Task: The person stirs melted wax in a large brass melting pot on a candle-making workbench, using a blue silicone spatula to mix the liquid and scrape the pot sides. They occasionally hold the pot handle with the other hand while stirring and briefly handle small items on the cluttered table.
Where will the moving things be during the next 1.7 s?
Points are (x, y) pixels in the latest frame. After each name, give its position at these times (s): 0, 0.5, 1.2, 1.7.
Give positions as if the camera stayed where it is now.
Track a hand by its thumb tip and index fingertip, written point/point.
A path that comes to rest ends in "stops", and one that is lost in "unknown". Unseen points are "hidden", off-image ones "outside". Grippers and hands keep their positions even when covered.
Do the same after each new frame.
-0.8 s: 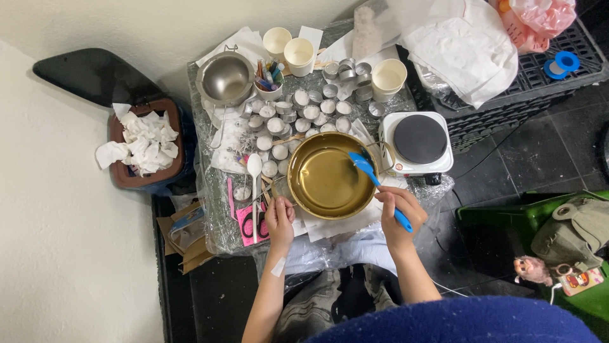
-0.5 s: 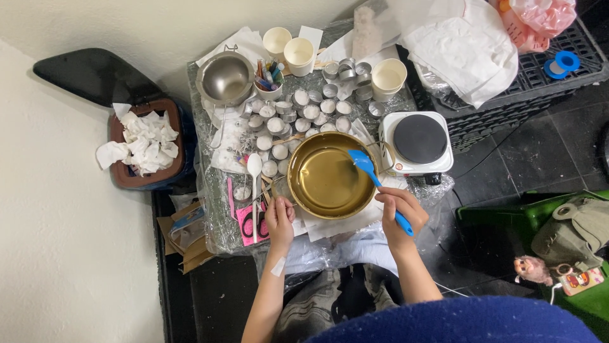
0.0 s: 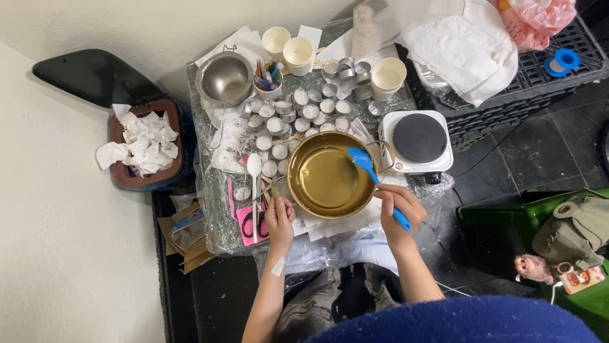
blue silicone spatula: (379, 186) (376, 186) (356, 184) (365, 207)
right hand: (385, 189)/(378, 191) (381, 188)/(374, 191) (358, 187)/(357, 187) (374, 197)/(367, 208)

